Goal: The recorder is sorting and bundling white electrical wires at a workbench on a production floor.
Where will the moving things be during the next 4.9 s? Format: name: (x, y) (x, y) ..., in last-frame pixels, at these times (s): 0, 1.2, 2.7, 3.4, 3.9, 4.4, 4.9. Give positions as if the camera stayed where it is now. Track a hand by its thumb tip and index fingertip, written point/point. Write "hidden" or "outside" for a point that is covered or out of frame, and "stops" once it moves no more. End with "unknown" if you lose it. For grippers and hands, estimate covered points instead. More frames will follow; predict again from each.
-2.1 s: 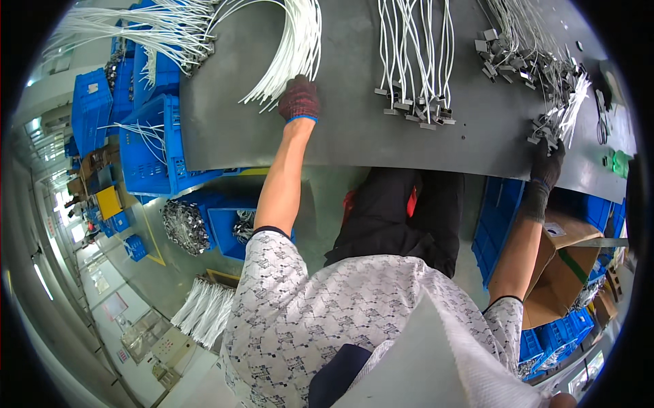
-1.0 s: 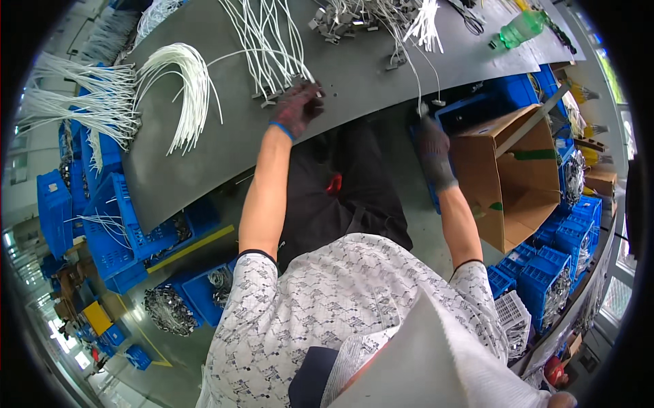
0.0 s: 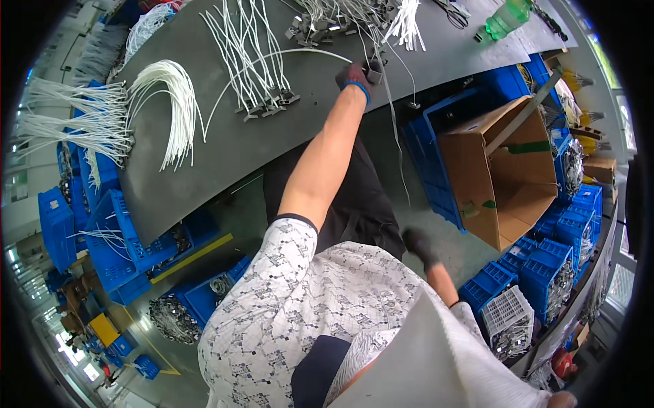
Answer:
white sleeve tube: (261, 58) (314, 66) hidden hidden hidden hidden hidden
thin wire with metal end piece: (394, 128) (391, 172) hidden hidden hidden hidden hidden
white sleeve tube: hidden hidden hidden (181, 98) (228, 60) (181, 117) (181, 111)
thin wire with metal end piece: hidden hidden (375, 57) (415, 122) (372, 116) (312, 140) (312, 139)
left hand: (359, 64)/(364, 64) (365, 142)/(369, 141) (208, 134)/(199, 136) (234, 133)/(237, 132) (303, 74)/(308, 75) (229, 97)/(229, 97) (231, 93)/(230, 91)
right hand: (405, 232)/(404, 232) (406, 220)/(405, 218) (383, 79)/(400, 72) (421, 221)/(422, 217) (412, 208)/(409, 206) (414, 198)/(409, 197) (415, 206)/(408, 202)

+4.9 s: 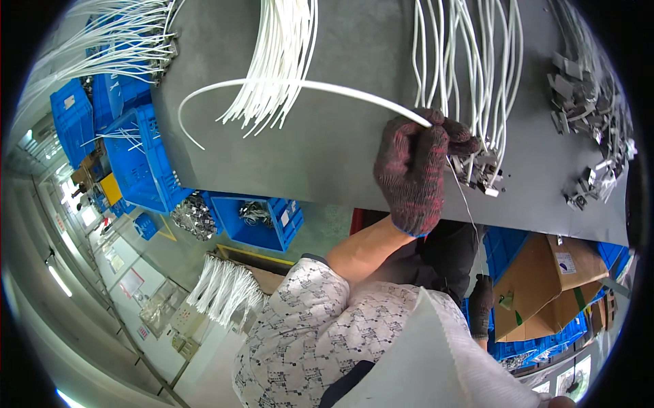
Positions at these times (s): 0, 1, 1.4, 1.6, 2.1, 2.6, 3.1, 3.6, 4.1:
white sleeve tube: (291, 83) (485, 97) (524, 155) (537, 140) (564, 183) (540, 218) hidden hidden hidden
thin wire with metal end piece: (463, 196) (487, 259) (487, 268) (490, 218) (501, 243) (500, 275) hidden hidden hidden
thin wire with metal end piece: (589, 210) (589, 210) (589, 210) (589, 210) (589, 210) (589, 210) (589, 210) (580, 186) (524, 221)
left hand: (436, 129)/(431, 111) (529, 193)/(526, 192) (547, 218)/(545, 213) (544, 228)/(542, 226) (523, 249)/(517, 245) (516, 267)/(519, 254) (348, 97)/(329, 86) (299, 101)/(288, 94) (396, 139)/(395, 118)
right hand: (482, 285)/(480, 276) (467, 292)/(467, 287) (461, 288)/(462, 283) (463, 286)/(464, 280) (482, 280)/(482, 274) (515, 286)/(512, 258) (566, 228)/(577, 220) (547, 212)/(550, 206) (458, 284)/(457, 281)

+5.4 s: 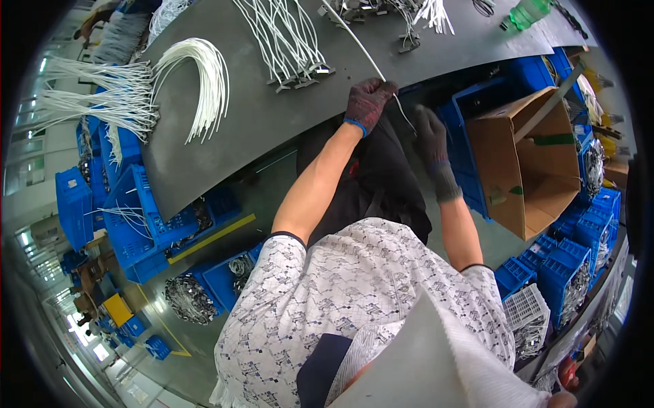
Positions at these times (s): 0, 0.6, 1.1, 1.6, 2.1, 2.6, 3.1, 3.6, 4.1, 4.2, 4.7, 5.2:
white sleeve tube: (353, 36) (312, 33) hidden hidden hidden hidden hidden hidden hidden hidden hidden hidden
thin wire with metal end piece: (404, 114) (352, 82) hidden hidden hidden hidden hidden hidden hidden hidden hidden hidden
white sleeve tube: hidden hidden hidden (221, 61) (228, 49) (238, 32) (299, 21) (249, 35) (346, 40) (341, 42) (345, 54) hidden
thin wire with metal end piece: hidden hidden hidden (412, 25) (431, 37) (427, 37) (439, 123) (401, 120) (403, 118) (401, 125) (388, 125) hidden
left hand: (394, 88)/(394, 93) (343, 71)/(348, 72) (230, 112)/(226, 114) (244, 111)/(243, 114) (262, 93)/(265, 90) (288, 79)/(292, 77) (380, 64)/(382, 64) (324, 36)/(331, 41) (391, 92)/(393, 97) (390, 90)/(393, 95) (386, 115)/(389, 115) (289, 63)/(280, 66)
right hand: (417, 116)/(411, 116) (358, 68)/(362, 63) (412, 42)/(424, 39) (416, 45)/(417, 43) (429, 63)/(434, 62) (441, 84)/(444, 83) (436, 225)/(435, 224) (441, 205)/(439, 204) (411, 150)/(413, 143) (410, 133)/(409, 129) (376, 121)/(388, 88) (382, 59)/(385, 59)

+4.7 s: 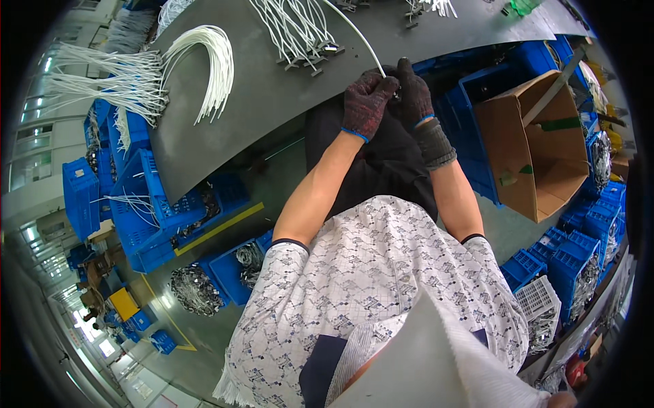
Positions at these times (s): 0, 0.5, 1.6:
bundle of white sleeved wires with metal ends: (296, 26) (296, 26) (294, 43)
left hand: (395, 81)/(397, 83) (298, 42)/(289, 46) (288, 27)/(275, 27)
right hand: (385, 92)/(396, 60) (389, 37)/(391, 38) (391, 43)/(393, 37)

